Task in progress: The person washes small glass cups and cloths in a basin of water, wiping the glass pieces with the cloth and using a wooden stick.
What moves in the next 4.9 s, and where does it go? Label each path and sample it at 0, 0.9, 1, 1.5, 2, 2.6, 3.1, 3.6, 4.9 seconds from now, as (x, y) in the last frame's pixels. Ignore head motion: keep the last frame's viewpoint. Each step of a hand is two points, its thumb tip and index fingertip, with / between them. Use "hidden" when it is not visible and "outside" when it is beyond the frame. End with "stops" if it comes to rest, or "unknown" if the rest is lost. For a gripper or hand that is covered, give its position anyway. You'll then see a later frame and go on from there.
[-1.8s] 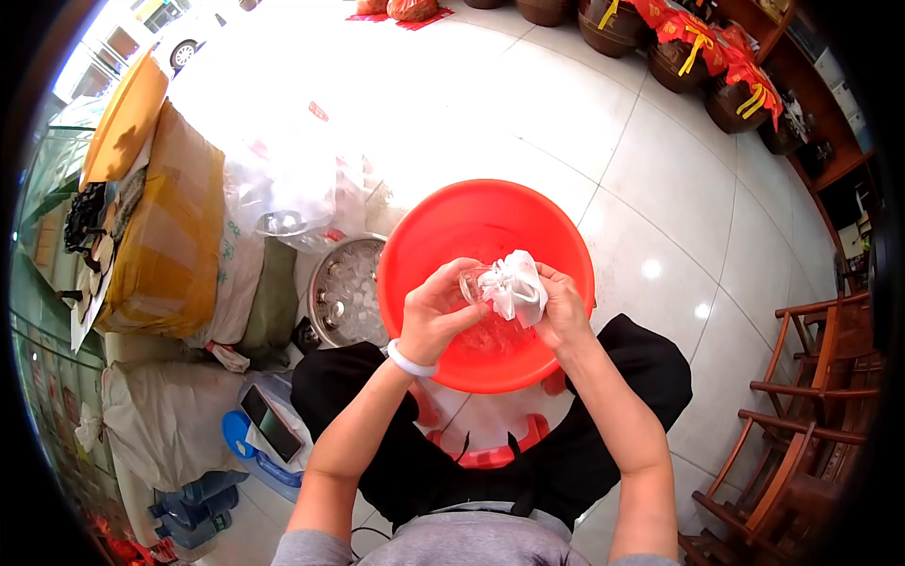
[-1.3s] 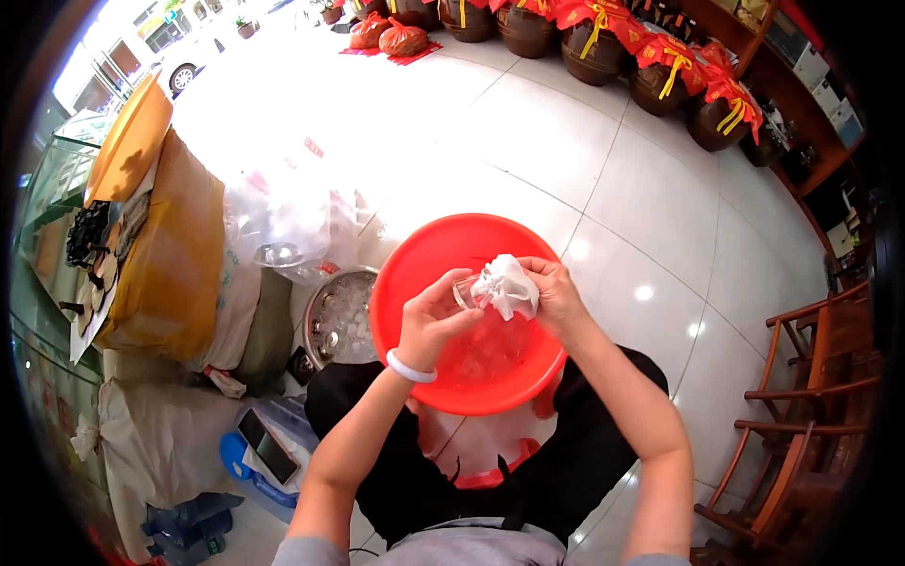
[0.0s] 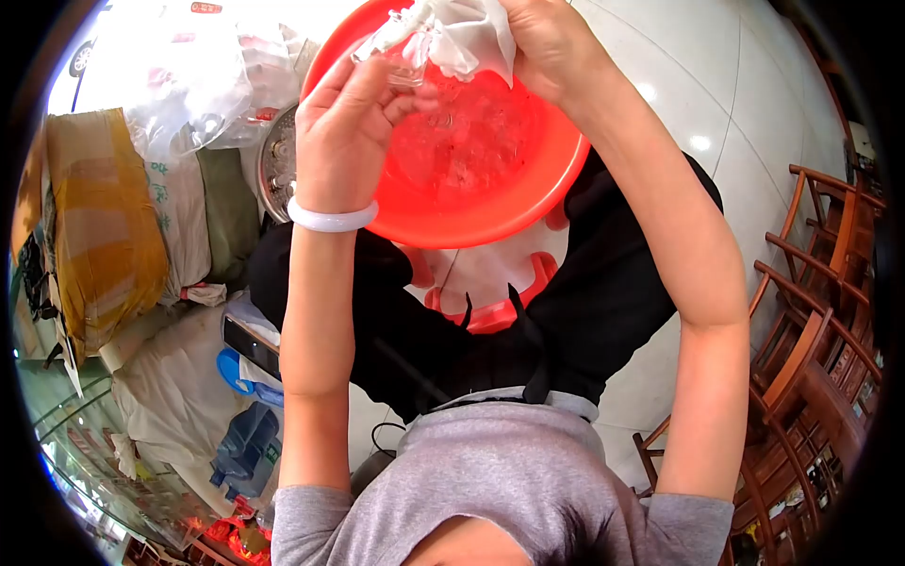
small clear glass bottle: (397, 59) (353, 96) (348, 110) (391, 223) (354, 352) (398, 367) (419, 340) (369, 117) (359, 80)
white cloth: (464, 35) (413, 64) (408, 80) (487, 190) (461, 347) (495, 360) (520, 329) (441, 90) (464, 108)
left hand: (369, 62)/(407, 48) (305, 105)/(367, 60) (305, 118)/(362, 78) (332, 227)/(414, 184) (290, 364)/(367, 323) (344, 369)/(406, 352) (368, 355)/(439, 311) (324, 116)/(376, 108) (368, 119)/(350, 43)
right hand: outside (538, 108)/(531, 95) (506, 324)/(503, 309) (518, 451)/(514, 431) (506, 483)/(502, 455) (492, 428)/(499, 412) (476, 427)/(464, 386) (523, 58)/(511, 22) (446, 50)/(433, 65)

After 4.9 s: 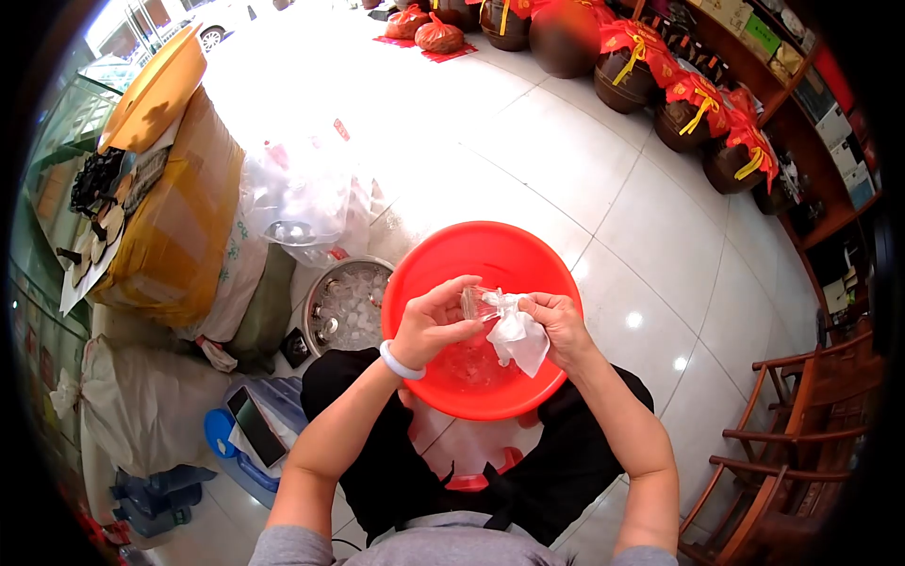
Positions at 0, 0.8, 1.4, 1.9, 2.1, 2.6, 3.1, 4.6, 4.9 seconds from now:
small clear glass bottle: (479, 303) (474, 305) (472, 309) (449, 297) (450, 287) (443, 291) (467, 309) stops
white cloth: (518, 334) (512, 328) (511, 329) (529, 314) (529, 312) (528, 306) (525, 310) (501, 325) (502, 322)
left hand: (478, 325)/(480, 280) (475, 324)/(482, 280) (472, 334)/(475, 294) (448, 323)/(447, 275) (422, 277)/(463, 284) (423, 280)/(471, 300) (452, 297)/(482, 293) (453, 299)/(481, 288) (455, 301)/(473, 283)
right hand: (520, 302)/(510, 306) (519, 304)/(508, 309) (519, 305)/(509, 311) (538, 302)/(533, 307) (538, 300)/(532, 304) (542, 296)/(532, 290) (543, 311)/(537, 304) (518, 326)/(517, 312) (516, 324)/(516, 314)

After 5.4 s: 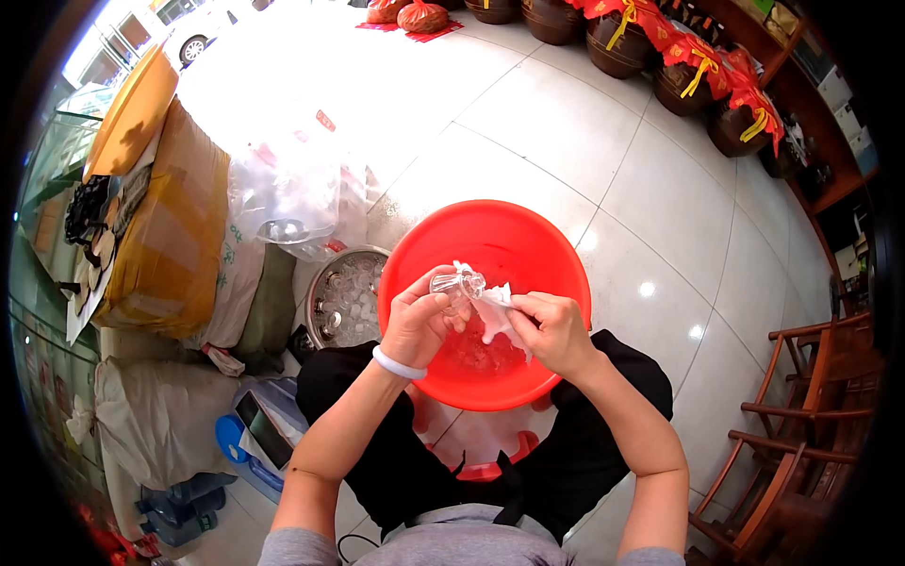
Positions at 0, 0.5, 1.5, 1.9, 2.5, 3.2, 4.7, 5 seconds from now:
small clear glass bottle: (454, 286) (449, 287) (470, 306) (478, 318) (472, 317) (470, 310) (459, 329) (460, 325)
white cloth: (496, 314) (502, 313) (517, 316) (504, 325) (510, 333) (509, 330) (488, 322) (499, 334)
left hand: (445, 296)/(454, 269) (429, 278)/(457, 269) (457, 297)/(477, 287) (469, 322)/(483, 297) (465, 326)/(481, 301) (471, 330)/(473, 280) (451, 303)/(464, 332) (450, 298)/(464, 335)
right hand: (516, 312)/(509, 306) (518, 312)/(507, 310) (534, 317)/(530, 317) (523, 336)/(522, 335) (522, 325)/(511, 322) (522, 313)/(507, 311) (503, 335)/(502, 329) (503, 323)/(493, 327)

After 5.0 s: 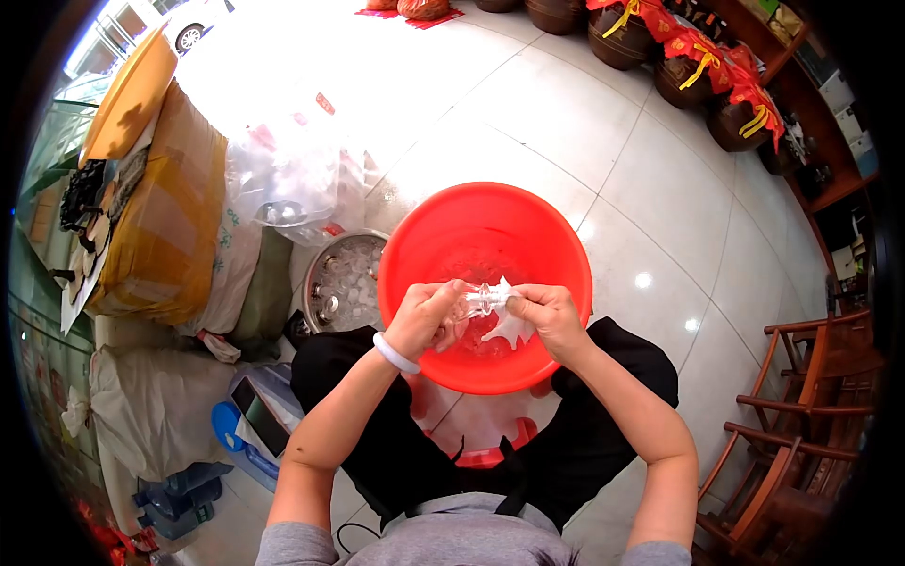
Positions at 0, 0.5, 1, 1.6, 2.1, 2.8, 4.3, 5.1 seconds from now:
white cloth: (505, 313) (509, 307) (507, 316) (512, 320) (519, 308) (512, 317) (494, 327) (490, 333)
left hand: (456, 275)/(469, 314) (451, 271)/(468, 301) (451, 278)/(473, 295) (454, 279)/(462, 310) (464, 278)/(481, 293) (458, 281)/(478, 299) (454, 283)/(461, 310) (451, 286)/(459, 312)
right hand: (509, 302)/(499, 306) (518, 293)/(515, 291) (513, 290)/(499, 292) (512, 305)/(507, 302) (522, 293)/(515, 300) (512, 304)/(506, 301) (500, 305)/(491, 306) (493, 318)/(489, 321)

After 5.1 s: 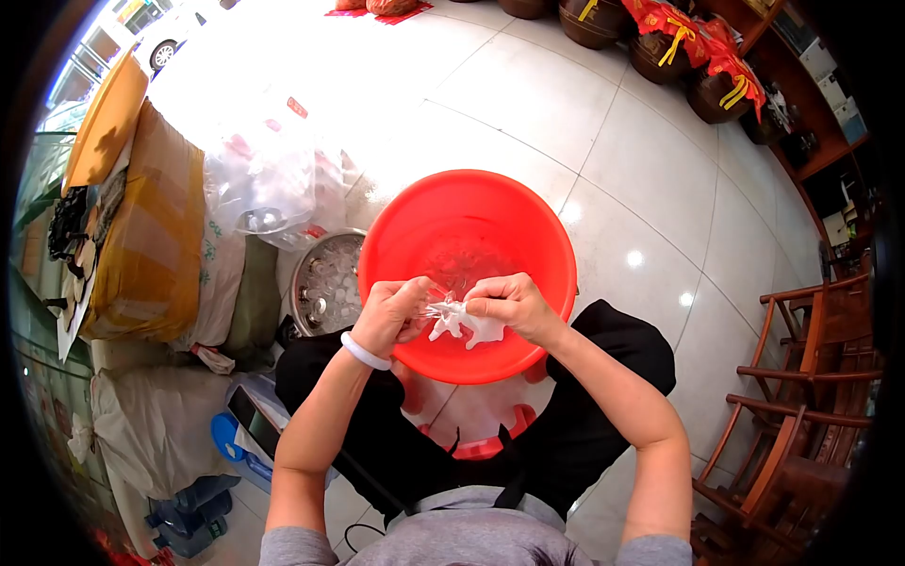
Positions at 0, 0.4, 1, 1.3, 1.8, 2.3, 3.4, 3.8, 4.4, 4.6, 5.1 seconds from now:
small clear glass bottle: (436, 304) (438, 293) (439, 294) (447, 297) stops
white cloth: (468, 321) (473, 313) (473, 309) (482, 317) (479, 313) (483, 312) (497, 299) (494, 306) (495, 305) (495, 307) (483, 312)
left hand: (424, 277)/(435, 302) (429, 272)/(448, 275) (436, 296)/(445, 274) (442, 295)/(457, 289) (436, 282)/(452, 275) (437, 285)/(454, 276) (441, 284)/(453, 271) (445, 290)/(457, 274) (445, 288)/(460, 279) (443, 287)/(460, 280) (442, 289)/(459, 286)
right hand: (469, 306)/(466, 308) (475, 291)/(468, 295) (487, 294)/(482, 288) (491, 297)/(487, 290) (493, 287)/(477, 288) (489, 297)/(480, 297) (504, 280)/(498, 280) (502, 287)/(496, 283) (525, 290)/(519, 291) (523, 297)/(512, 294) (506, 297)/(498, 295)

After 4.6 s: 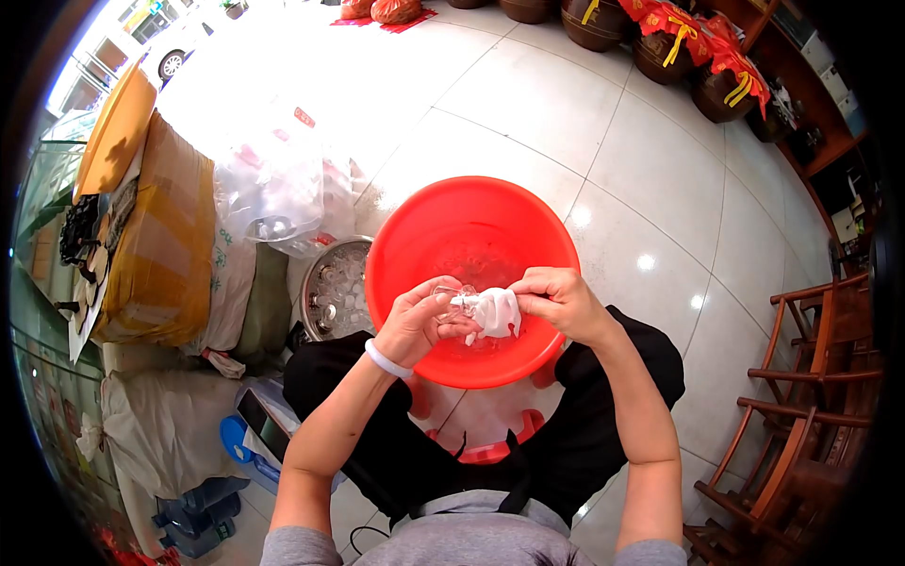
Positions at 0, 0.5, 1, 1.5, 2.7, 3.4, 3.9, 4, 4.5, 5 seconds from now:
small clear glass bottle: (452, 301) (449, 301) (441, 297) (437, 298) (435, 297) (436, 297) (433, 307) (432, 306) (437, 303) (432, 319)
white cloth: (495, 311) (483, 317) (474, 316) (468, 311) (462, 320) (465, 319) (461, 333) (465, 331) (477, 319) (469, 341)
left hand: (443, 292)/(461, 285) (442, 294)/(460, 291) (433, 288)/(448, 280) (434, 287)/(446, 285) (421, 283)/(443, 278) (426, 299)/(441, 272) (424, 301)/(441, 278) (422, 303)/(442, 280) (434, 317)/(439, 279) (413, 303)/(446, 297)
right hand: (522, 300)/(512, 298) (506, 301)/(498, 299) (485, 305)/(478, 308) (499, 300)/(498, 298) (479, 299)/(465, 303) (480, 296)/(468, 306) (477, 316)/(474, 313) (476, 318)/(473, 323) (487, 293)/(474, 301) (480, 327)/(477, 329)

